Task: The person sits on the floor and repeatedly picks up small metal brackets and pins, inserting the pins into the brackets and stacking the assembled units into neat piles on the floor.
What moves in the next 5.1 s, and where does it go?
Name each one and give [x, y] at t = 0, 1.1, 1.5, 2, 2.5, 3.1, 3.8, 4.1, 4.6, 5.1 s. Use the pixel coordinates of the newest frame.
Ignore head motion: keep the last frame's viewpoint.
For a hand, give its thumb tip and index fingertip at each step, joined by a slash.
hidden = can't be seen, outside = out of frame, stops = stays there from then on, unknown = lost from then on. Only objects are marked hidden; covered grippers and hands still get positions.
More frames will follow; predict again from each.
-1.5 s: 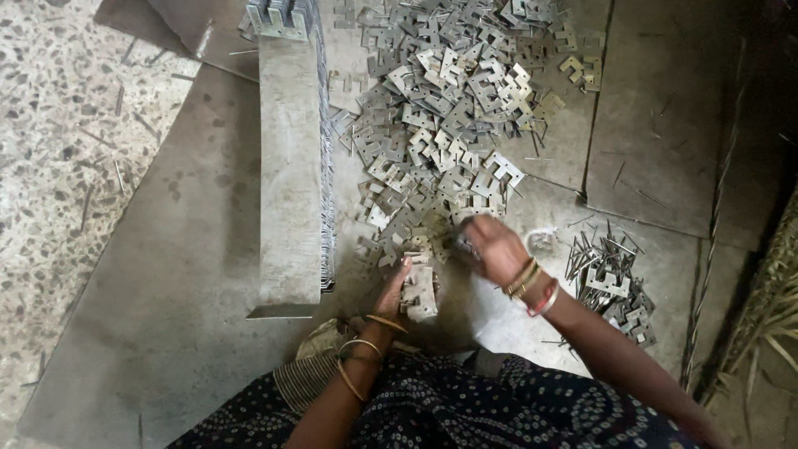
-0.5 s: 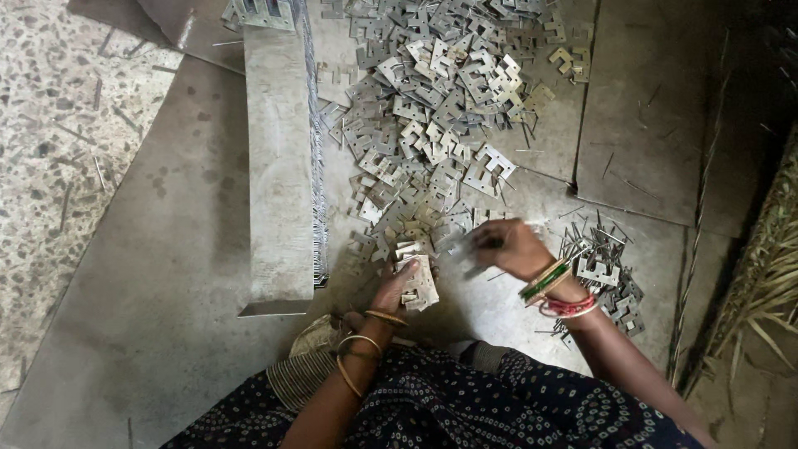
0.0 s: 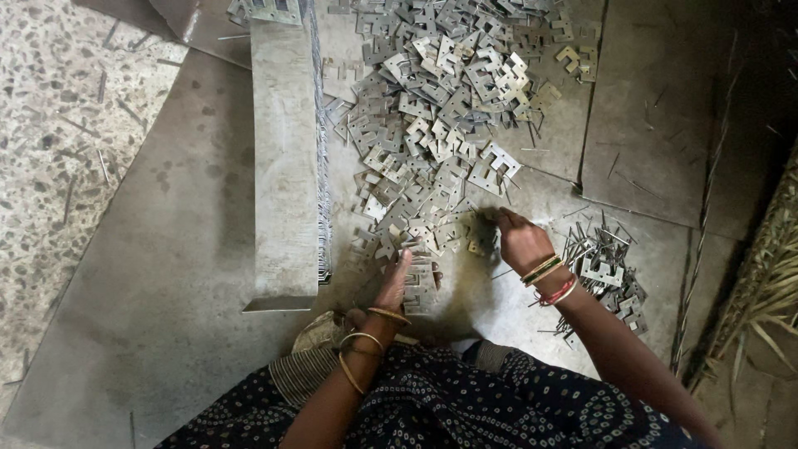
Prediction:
yellowish E-shaped metal plate: hidden hidden hidden hidden hidden hidden [489, 237] [488, 234] [492, 233] [421, 272]
left hand: [408, 250]/[427, 250] [392, 245]/[419, 255] [410, 251]/[426, 253] [413, 257]/[415, 243] [413, 249]/[418, 241] [408, 243]/[423, 244] [402, 248]/[427, 257] [391, 245]/[423, 260] [395, 242]/[426, 253] [423, 255]/[419, 236]
right hand: [510, 231]/[498, 209] [463, 251]/[473, 224] [462, 263]/[471, 241] [478, 249]/[473, 232] [477, 252]/[484, 249] [484, 247]/[485, 242] [514, 250]/[507, 242] [512, 253]/[501, 230] [510, 258]/[503, 238] [487, 238]/[484, 229]

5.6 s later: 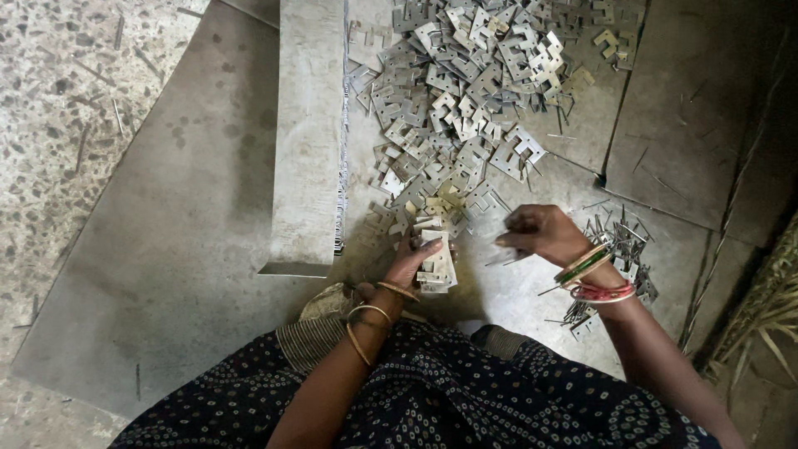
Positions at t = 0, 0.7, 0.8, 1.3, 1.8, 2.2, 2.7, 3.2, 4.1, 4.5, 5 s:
thick stack of E-shaped metal plates: [435, 259] [437, 259] [439, 260] [434, 261] [433, 262] [432, 258] [435, 255] [431, 257] [423, 260] [421, 269] [428, 251]
grey E-shaped metal plate: hidden hidden hidden hidden hidden hidden hidden hidden hidden [498, 163] [554, 213]
silver E-shaped metal plate: hidden hidden hidden [491, 208] [467, 245] [434, 248] hidden hidden hidden hidden hidden
left hand: [442, 239]/[435, 219] [444, 241]/[439, 219] [439, 238]/[446, 230] [425, 244]/[441, 244] [436, 237]/[452, 236] [438, 230]/[445, 228] [431, 231]/[433, 217] [419, 228]/[440, 234] [413, 239]/[430, 244] [422, 246]/[434, 246] [431, 236]/[442, 233]
right hand: [505, 241]/[507, 231] [518, 249]/[514, 237] [513, 259]/[506, 241] [493, 217]/[486, 191] [475, 257]/[483, 253] [464, 266]/[461, 264] [489, 234]/[493, 223] [489, 227]/[475, 216] [502, 176]/[498, 177] [501, 177]/[502, 146] [566, 200]/[571, 195]

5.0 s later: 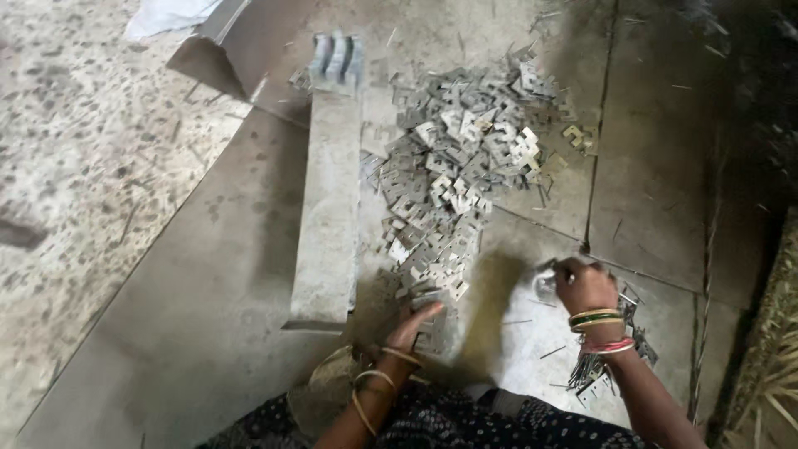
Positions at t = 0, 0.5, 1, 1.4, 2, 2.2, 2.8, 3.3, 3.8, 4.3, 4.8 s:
thick stack of E-shaped metal plates: [430, 321] [425, 326] [434, 309] [393, 256] [361, 232] [357, 225] [339, 235] [330, 245] [332, 240] [335, 243] [336, 233]
grey E-shaped metal plate: [546, 282] [546, 280] [447, 305] hidden hidden hidden hidden hidden hidden hidden hidden
left hand: [432, 305]/[443, 303] [432, 305]/[431, 294] [435, 291]/[431, 274] [416, 254]/[386, 209] [357, 255]/[354, 220] [360, 257]/[353, 220] [320, 163]/[328, 173] [251, 203]/[282, 180] [261, 206]/[305, 188] [343, 280]/[330, 208] [332, 256]/[333, 204]
right hand: [555, 270]/[559, 266] [553, 272]/[554, 272] [457, 305]/[459, 296] [420, 269]/[437, 226] [348, 261]/[370, 193] [348, 257]/[366, 186] [345, 256]/[349, 192] [333, 271]/[349, 195] [329, 275]/[358, 200] [339, 276]/[353, 199] [377, 293]/[395, 228]

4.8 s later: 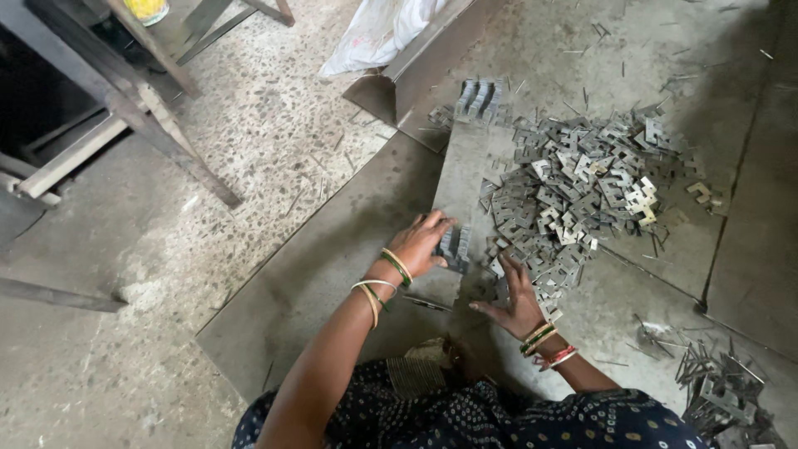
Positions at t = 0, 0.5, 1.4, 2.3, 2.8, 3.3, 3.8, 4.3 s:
thick stack of E-shaped metal plates: [451, 246] [473, 148] [473, 135] stops
left hand: [442, 265]/[453, 222] [461, 171]/[475, 130] [540, 297]/[536, 286] [512, 349]/[507, 340] [483, 324]/[484, 300] [485, 323]/[495, 305] [514, 309]/[513, 299] [517, 316]/[516, 303]
right hand: [474, 308]/[501, 254] [526, 321]/[549, 287] [524, 280]/[532, 251] [517, 309]/[517, 274] [597, 299]/[602, 287] [554, 290]/[565, 286] [563, 302]/[563, 295] [593, 295]/[589, 281]

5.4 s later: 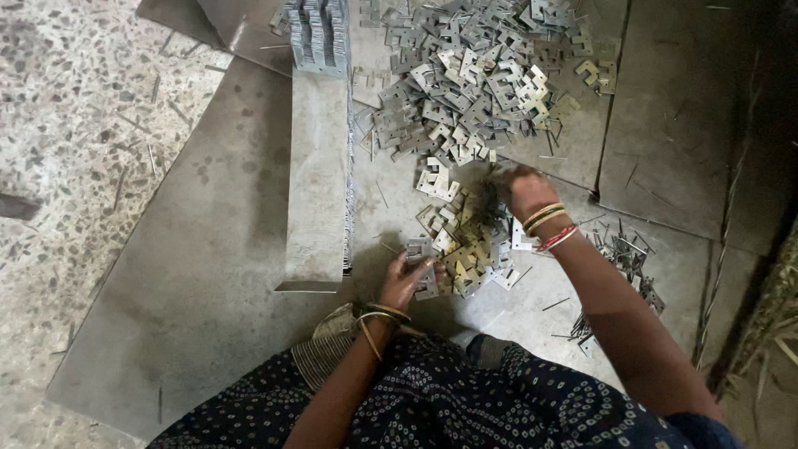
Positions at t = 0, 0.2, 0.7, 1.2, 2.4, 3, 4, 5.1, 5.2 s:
small stack of E-shaped metal plates: [424, 269] [426, 269] [426, 267] [424, 263] [424, 266] [416, 263] [428, 262] [444, 271] [443, 270]
left hand: [430, 260]/[430, 248] [427, 257]/[433, 253] [427, 257]/[432, 249] [430, 249]/[431, 241] [416, 232]/[423, 231] [400, 226]/[412, 224] [402, 239]/[423, 236] [421, 248]/[455, 252] [423, 245]/[456, 253]
right hand: [506, 191]/[512, 185] [496, 198]/[516, 194] [491, 208]/[508, 203] [474, 239]/[470, 228] [475, 253]/[465, 241] [463, 262]/[455, 250] [482, 254]/[479, 241] [506, 264]/[509, 231] [512, 256]/[506, 244]

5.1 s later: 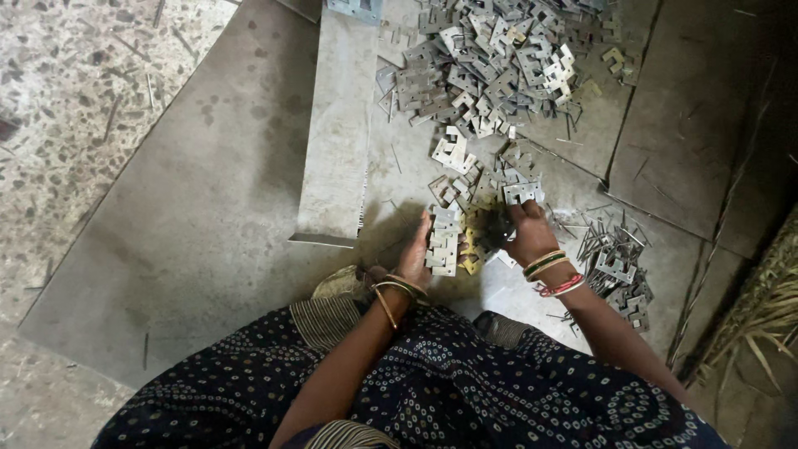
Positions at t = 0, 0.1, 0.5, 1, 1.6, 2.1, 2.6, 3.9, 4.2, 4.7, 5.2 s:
small stack of E-shaped metal plates: [443, 241] [441, 240] [438, 243] [439, 244] [437, 241] [434, 246] [426, 243] [427, 247] [428, 245] [426, 240] [423, 237]
left hand: [423, 215]/[455, 223] [424, 213]/[455, 225] [424, 211]/[454, 226] [421, 212]/[455, 224] [420, 208]/[447, 220] [414, 204]/[447, 221] [409, 203]/[440, 225] [395, 212]/[436, 223] [392, 211]/[437, 224] [393, 206]/[436, 220] [389, 207]/[428, 212]
right hand: [503, 241]/[510, 209] [511, 233]/[506, 221] [497, 240]/[495, 225] [506, 224]/[520, 227] [493, 263]/[476, 243] [486, 251]/[477, 237] [494, 238]/[477, 237] [489, 209]/[484, 204] [499, 182]/[473, 172] [493, 203]/[464, 182] [468, 204]/[463, 195]

